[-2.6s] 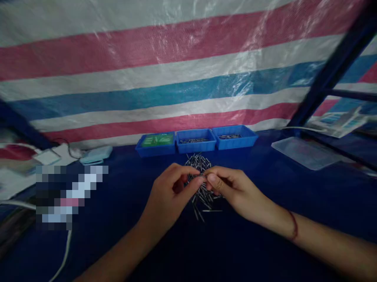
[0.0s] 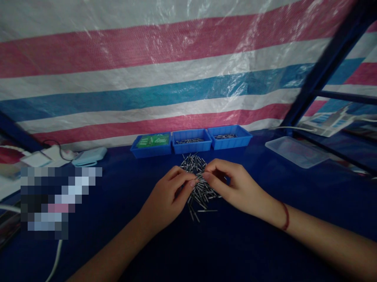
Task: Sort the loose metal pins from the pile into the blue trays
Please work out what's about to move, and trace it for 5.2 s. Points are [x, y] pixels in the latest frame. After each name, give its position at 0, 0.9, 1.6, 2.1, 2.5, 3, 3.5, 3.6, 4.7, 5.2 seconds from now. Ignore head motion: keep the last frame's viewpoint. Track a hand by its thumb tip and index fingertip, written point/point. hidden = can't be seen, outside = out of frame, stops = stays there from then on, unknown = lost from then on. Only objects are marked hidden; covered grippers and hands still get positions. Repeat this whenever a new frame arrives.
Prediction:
small metal pin: hidden hidden hidden hidden [195, 182] [198, 180] [199, 179] [198, 179] [231, 128] hidden
left hand: [193, 183]/[199, 184] [200, 226]/[198, 200] [214, 233]/[190, 218] [187, 205]/[183, 213] [192, 183]/[193, 196] [198, 185]/[200, 198] [199, 185]/[199, 188] [198, 185]/[198, 188] [203, 209]/[206, 206] [194, 206]/[196, 208]
right hand: [204, 176]/[207, 185] [221, 155]/[221, 156] [209, 178]/[210, 181] [207, 179]/[209, 185] [205, 176]/[199, 178] [202, 180]/[201, 182] [201, 181]/[201, 181] [203, 181]/[202, 181] [236, 133]/[236, 136] [228, 145]/[227, 142]

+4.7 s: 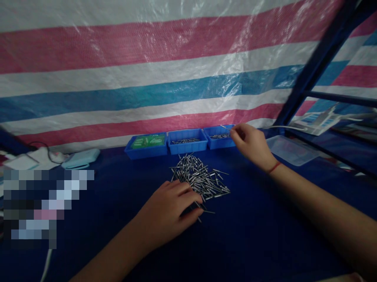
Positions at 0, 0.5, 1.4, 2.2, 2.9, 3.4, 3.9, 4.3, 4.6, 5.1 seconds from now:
small metal pin: hidden hidden [193, 181] [192, 178] [193, 177] [215, 144] [227, 135] hidden hidden hidden
left hand: [199, 209]/[202, 207] [190, 207]/[192, 208] [192, 187]/[192, 178] [185, 180]/[189, 177] [187, 182]/[192, 182] [192, 188]/[195, 181] [201, 210]/[203, 210] [192, 185]/[196, 187] [191, 181]/[195, 186] [195, 184]/[199, 186]
right hand: [231, 132]/[231, 135] [223, 144]/[222, 141] [195, 182]/[198, 192] [193, 183]/[193, 188] [197, 180]/[199, 180] [220, 147]/[217, 149] [230, 134]/[229, 135] [208, 164]/[203, 163] [195, 184]/[194, 182] [196, 181]/[195, 181]

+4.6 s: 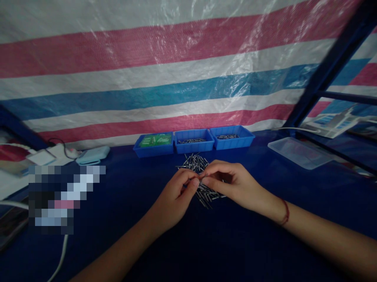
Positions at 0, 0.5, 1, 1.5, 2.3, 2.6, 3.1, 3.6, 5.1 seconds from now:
left hand: [198, 179]/[202, 184] [202, 182]/[205, 185] [199, 181]/[200, 181] [196, 179]/[196, 179] [207, 205]/[210, 206] [205, 205]/[205, 197] [204, 197]/[206, 197] [197, 180]/[198, 177] [197, 181]/[197, 183]
right hand: [203, 182]/[201, 180] [204, 179]/[202, 179] [205, 179]/[202, 178] [202, 182]/[200, 182] [241, 133]/[240, 135] [226, 147]/[222, 148] [212, 171]/[207, 173] [200, 191]/[195, 195] [201, 189]/[197, 192]

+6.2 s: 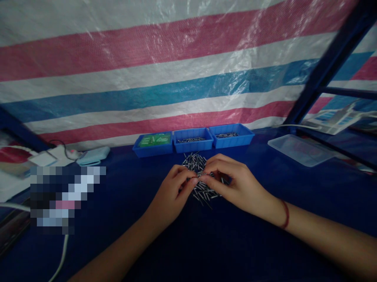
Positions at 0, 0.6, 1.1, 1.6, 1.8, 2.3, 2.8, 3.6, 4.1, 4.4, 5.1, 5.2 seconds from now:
small metal pin: [199, 177] [217, 144] [232, 136] hidden hidden hidden hidden hidden hidden hidden hidden hidden
small metal pin: hidden hidden hidden hidden hidden hidden [199, 166] [205, 174] [208, 172] [204, 173] [233, 134] hidden
left hand: [195, 180]/[199, 182] [190, 176]/[191, 167] [197, 191]/[198, 185] [194, 195]/[196, 190] [194, 197]/[200, 193] [197, 194]/[199, 196] [192, 159]/[197, 159] [206, 178]/[212, 177] [204, 177]/[208, 175] [201, 175]/[205, 172] [193, 164]/[194, 157] [188, 164]/[192, 160]
right hand: [204, 178]/[205, 179] [224, 147]/[220, 149] [237, 135]/[236, 138] [217, 160]/[218, 164] [215, 165]/[214, 168] [214, 180]/[219, 184] [204, 172]/[199, 176] [211, 176]/[206, 175] [212, 174]/[210, 172] [209, 176]/[206, 175] [237, 134]/[236, 135] [235, 138]/[233, 139]

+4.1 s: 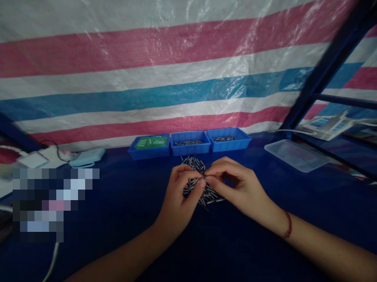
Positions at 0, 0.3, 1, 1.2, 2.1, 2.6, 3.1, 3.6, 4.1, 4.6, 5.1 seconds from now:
small metal pin: [204, 177] [200, 178] [231, 138] hidden hidden hidden hidden hidden hidden hidden hidden
small metal pin: hidden hidden hidden hidden hidden hidden [201, 176] [200, 176] [203, 171] [229, 137] hidden
left hand: [200, 182]/[204, 180] [197, 180]/[201, 177] [189, 168]/[191, 161] [185, 168]/[188, 164] [187, 174]/[188, 175] [199, 179]/[202, 171] [198, 178]/[199, 178] [196, 175]/[199, 175] [194, 174]/[198, 174] [197, 176]/[200, 162] [179, 171]/[181, 169]
right hand: [209, 179]/[206, 177] [205, 182]/[203, 180] [234, 138]/[233, 139] [232, 142]/[230, 143] [202, 183]/[198, 180] [200, 187]/[198, 192] [201, 188]/[201, 197] [203, 182]/[198, 186] [210, 175]/[205, 176] [235, 136]/[234, 140] [224, 154]/[220, 157]

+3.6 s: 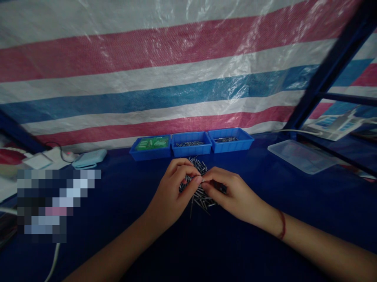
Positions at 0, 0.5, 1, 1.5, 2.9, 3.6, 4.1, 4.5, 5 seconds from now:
small metal pin: [201, 179] [204, 173] [232, 138] hidden hidden hidden hidden hidden hidden
small metal pin: hidden hidden hidden hidden [203, 179] [204, 177] [207, 173] [213, 168] [242, 138]
left hand: [197, 177]/[200, 178] [195, 176]/[199, 176] [198, 178]/[201, 164] [180, 172]/[183, 170] [202, 182]/[202, 181] [198, 177]/[200, 177] [199, 179]/[202, 179] [195, 173]/[195, 163] [190, 176]/[195, 170]
right hand: [204, 184]/[200, 188] [212, 177]/[206, 179] [238, 137]/[236, 141] [226, 156]/[222, 158] [205, 183]/[204, 192] [207, 179]/[204, 185] [213, 176]/[212, 176] [219, 164]/[221, 171] [244, 139]/[242, 139]

